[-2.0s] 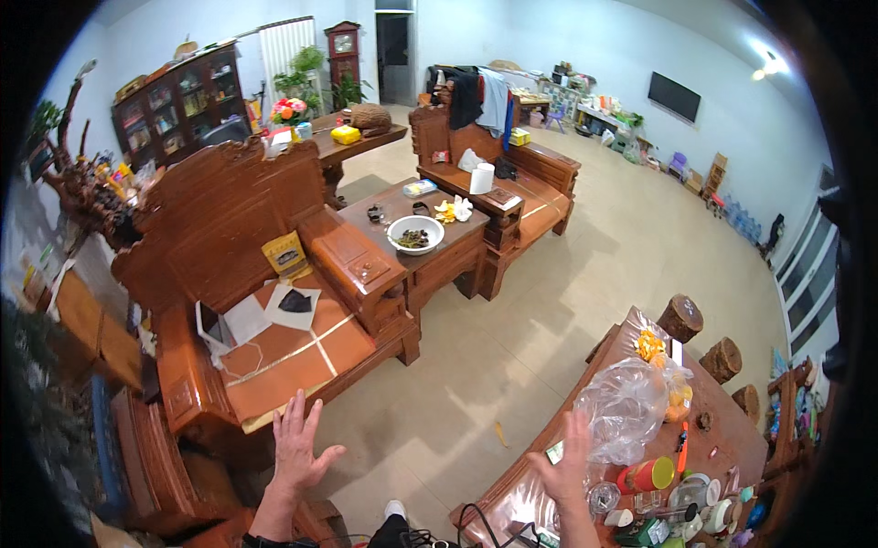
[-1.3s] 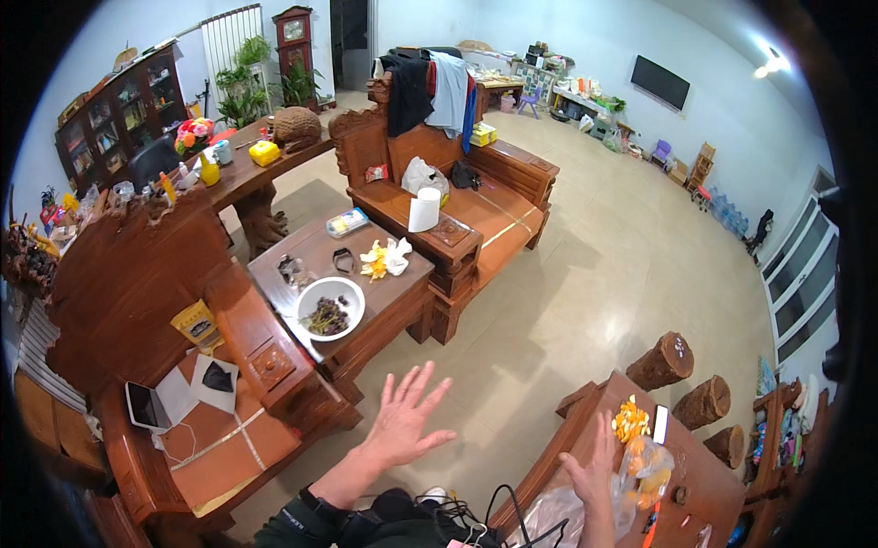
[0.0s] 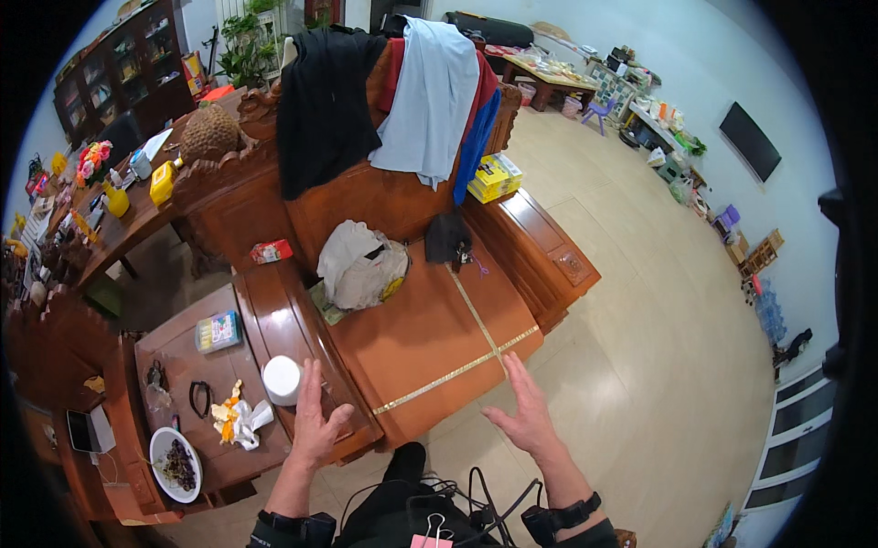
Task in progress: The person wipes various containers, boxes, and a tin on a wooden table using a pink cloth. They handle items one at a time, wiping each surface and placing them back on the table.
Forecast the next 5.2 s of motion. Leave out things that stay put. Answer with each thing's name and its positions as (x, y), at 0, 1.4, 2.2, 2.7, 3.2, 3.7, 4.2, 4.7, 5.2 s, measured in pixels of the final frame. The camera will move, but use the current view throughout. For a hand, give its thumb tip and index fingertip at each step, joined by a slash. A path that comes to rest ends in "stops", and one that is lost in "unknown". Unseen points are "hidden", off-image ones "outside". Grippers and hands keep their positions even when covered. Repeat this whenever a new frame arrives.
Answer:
left hand: (353, 407)/(317, 363) (374, 376)/(341, 380) (350, 499)/(313, 535) outside outside (654, 530)/(657, 545) (734, 492)/(740, 494) (753, 496)/(758, 491) (762, 499)/(766, 492)
right hand: (484, 410)/(506, 359) (377, 285)/(364, 266) (295, 321)/(280, 312) (403, 500)/(351, 505) (537, 534)/outside (589, 525)/outside (697, 526)/(692, 547) outside unknown

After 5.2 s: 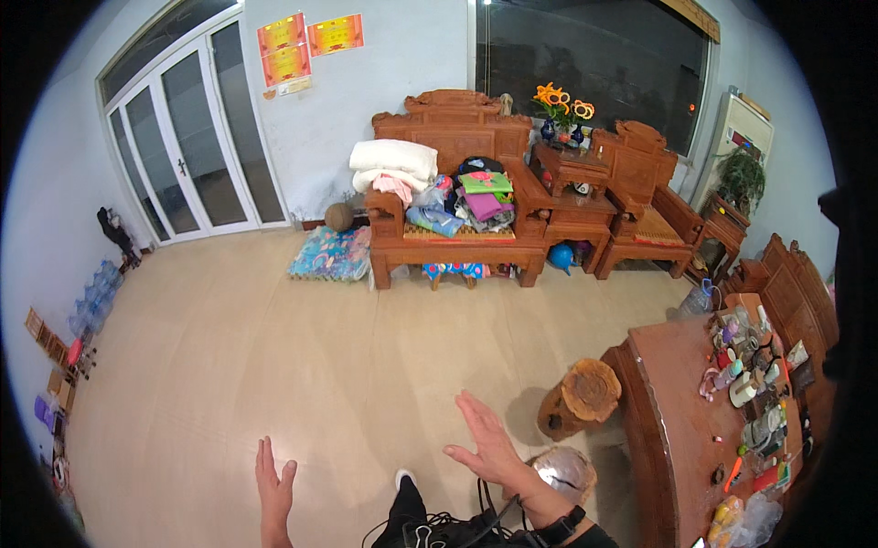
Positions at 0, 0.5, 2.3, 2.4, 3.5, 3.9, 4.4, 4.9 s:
pink cloth: (392, 188) (392, 188) (521, 228) (525, 236) hidden hidden hidden hidden
left hand: (293, 462)/(265, 439) (395, 242)/(382, 217) (493, 213)/(506, 224) (501, 222)/(516, 234) unknown
right hand: (445, 452)/(460, 399) (491, 277)/(515, 251) (474, 238)/(509, 216) (482, 245)/(520, 223) unknown

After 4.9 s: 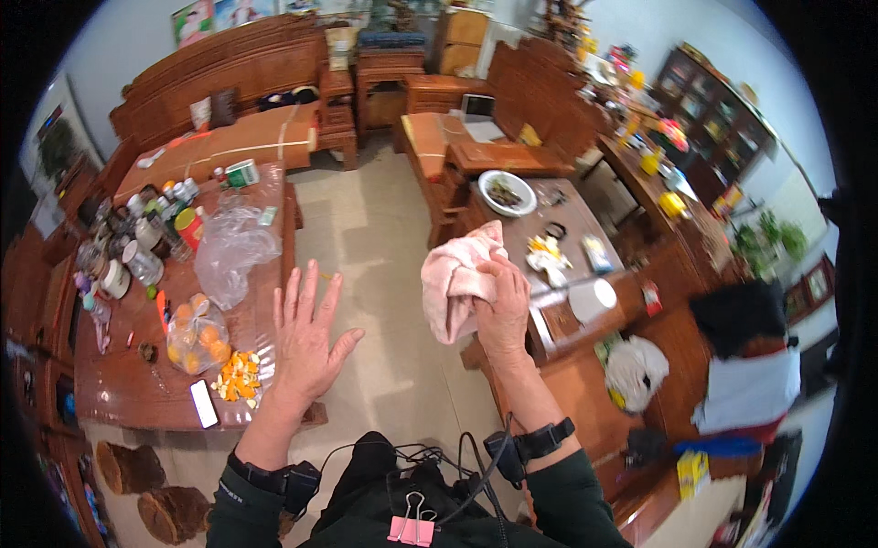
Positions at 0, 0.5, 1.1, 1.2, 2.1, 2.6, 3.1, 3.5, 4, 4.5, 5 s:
pink cloth: (458, 281) (371, 138) (348, 79) (346, 76) (312, 69) (251, 87) (199, 134) (193, 153) (193, 168) (188, 144) (184, 152)
clear bottle with white cap: hidden (191, 187) (191, 187) (191, 187) (191, 187) (191, 187) (191, 187) (191, 187) (193, 197) (191, 173) (189, 149)
left hand: (356, 338)/(332, 281) (421, 196)/(431, 201) (412, 106)/(416, 109) (408, 97)/(412, 99) (270, 104)/(254, 99) (239, 132)/(222, 137) (222, 169)/(211, 183) (201, 176)/(191, 189) (195, 194)/(193, 203) (188, 152)/(183, 155) (187, 147)/(187, 154)
right hand: (475, 291)/(481, 266) (390, 130)/(387, 112) (366, 64)/(364, 60) (361, 62)/(359, 57) (321, 60)/(314, 58) (256, 79)/(249, 79) (199, 126)/(193, 131) (188, 150)/(185, 156) (183, 166)/(182, 171) (187, 145)/(181, 149) (186, 149)/(182, 159)

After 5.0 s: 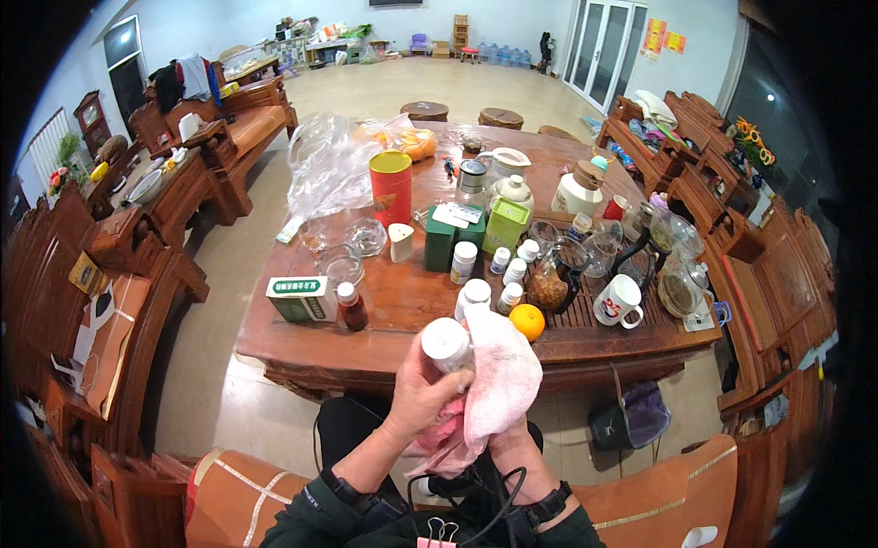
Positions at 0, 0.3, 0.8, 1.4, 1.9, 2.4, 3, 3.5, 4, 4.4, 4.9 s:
pink cloth: (491, 384) (470, 393) (511, 383) (471, 445) (408, 331) (420, 307) (423, 320) (449, 364) (457, 324) (455, 330) (445, 348)
clear bottle with white cap: (447, 351) (441, 354) (438, 384) (431, 414) (333, 347) (320, 343) (318, 325) stops
large white bottle with blue-striped label: (472, 299) (472, 299) (472, 299) (472, 299) (472, 299) (472, 299) (472, 299) (478, 304) (414, 285) (408, 301) (439, 325)
left hand: (467, 373)/(448, 327) (454, 375)/(426, 326) (446, 399)/(443, 358) (435, 438)/(432, 370) (349, 363)/(319, 331) (333, 355)/(308, 334) (323, 361)/(299, 341) (485, 324)/(486, 284) (414, 293)/(401, 253) (410, 304)/(374, 275) (452, 336)/(413, 291)
right hand: (480, 378)/(481, 341) (476, 368)/(465, 343) (468, 400)/(476, 328) (444, 435)/(441, 392) (411, 350)/(424, 307) (397, 321)/(400, 294) (404, 338)/(401, 312) (427, 382)/(428, 363) (436, 327)/(449, 306) (463, 319)/(451, 309) (483, 322)/(451, 311)

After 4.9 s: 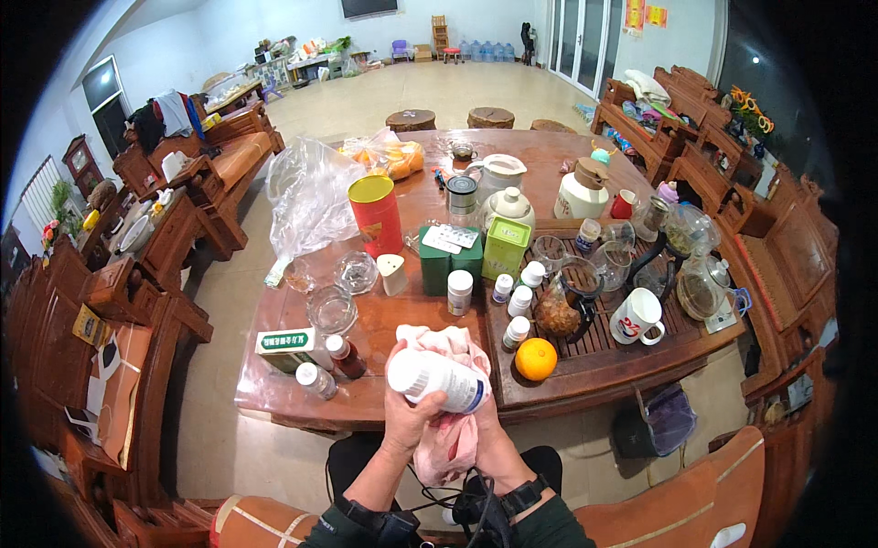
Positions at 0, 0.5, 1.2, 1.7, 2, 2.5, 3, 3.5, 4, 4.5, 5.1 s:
pink cloth: (446, 404) (476, 371) (430, 414) (466, 375) (414, 349) (366, 348) (425, 349) (446, 400) (429, 436) (471, 374) (426, 344)
large white bottle with blue-striped label: (436, 381) (441, 379) (443, 393) (371, 387) (359, 389) (363, 386) (339, 367) stops
brown syrup bottle with white cap: (346, 356) (346, 356) (346, 356) (346, 356) (346, 356) (370, 354) (397, 351) (433, 379) (425, 395) (373, 376) (370, 402)
left hand: (451, 394)/(405, 342) (455, 400)/(428, 360) (464, 414)/(429, 369) (396, 399)/(355, 372) (383, 400)/(340, 374) (381, 405)/(343, 372) (361, 388)/(312, 368) (446, 405)/(419, 364) (444, 420)/(407, 371) (391, 393)/(359, 362) (387, 413)/(359, 387)
right hand: (485, 375)/(450, 360) (476, 386)/(467, 364) (467, 385)/(445, 383) (468, 371)/(468, 354) (398, 347)/(409, 317) (348, 359)/(350, 315) (413, 335)/(428, 310) (461, 349)/(447, 338) (446, 415)/(426, 404) (450, 410)/(471, 372) (397, 360)/(400, 327)

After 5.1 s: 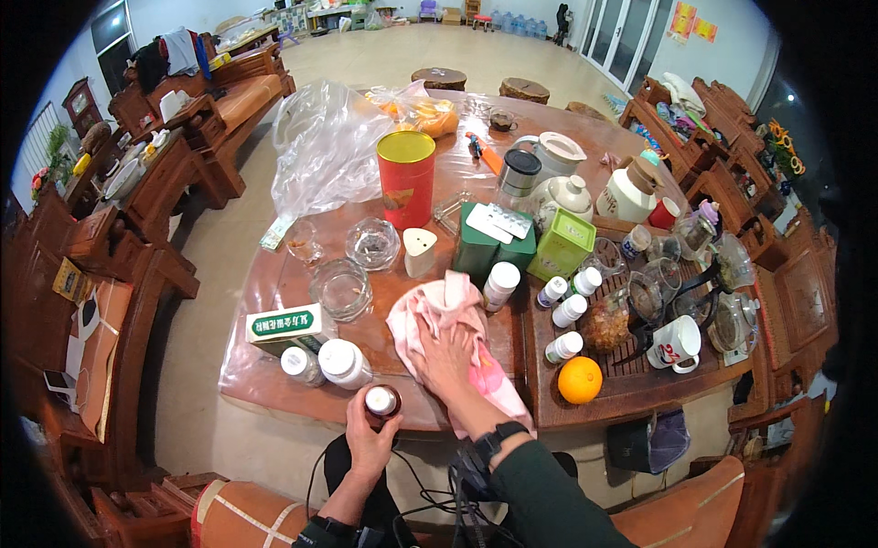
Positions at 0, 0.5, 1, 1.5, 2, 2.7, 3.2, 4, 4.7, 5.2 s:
pink cloth: (447, 338) (459, 400) (429, 329) (477, 375) (492, 379) (485, 370) (485, 414) (477, 366) (483, 374) (476, 352)
brown syrup bottle with white cap: (380, 406) (369, 405) (386, 412) (394, 366) stops
small white pill bottle with yellowish label: (499, 285) (499, 285) (499, 285) (499, 285) (499, 285) (475, 307) (471, 396) (433, 403) (432, 386) (426, 395)
left hand: (398, 417)/(368, 386) (389, 418)/(358, 390) (403, 424)/(372, 391) (410, 384)/(376, 349) (487, 342)/(465, 295) (484, 316)/(457, 280) (479, 407)/(450, 371) (438, 416)/(429, 380) (434, 404)/(420, 365) (430, 421)/(411, 378)
right hand: (411, 352)/(419, 315) (447, 442)/(430, 413) (384, 344)/(384, 313) (448, 402)/(460, 371) (445, 394)/(470, 367) (462, 380)/(471, 365) (517, 385)/(483, 373) (446, 384)/(464, 347) (460, 394)/(477, 364) (442, 365)/(472, 334)

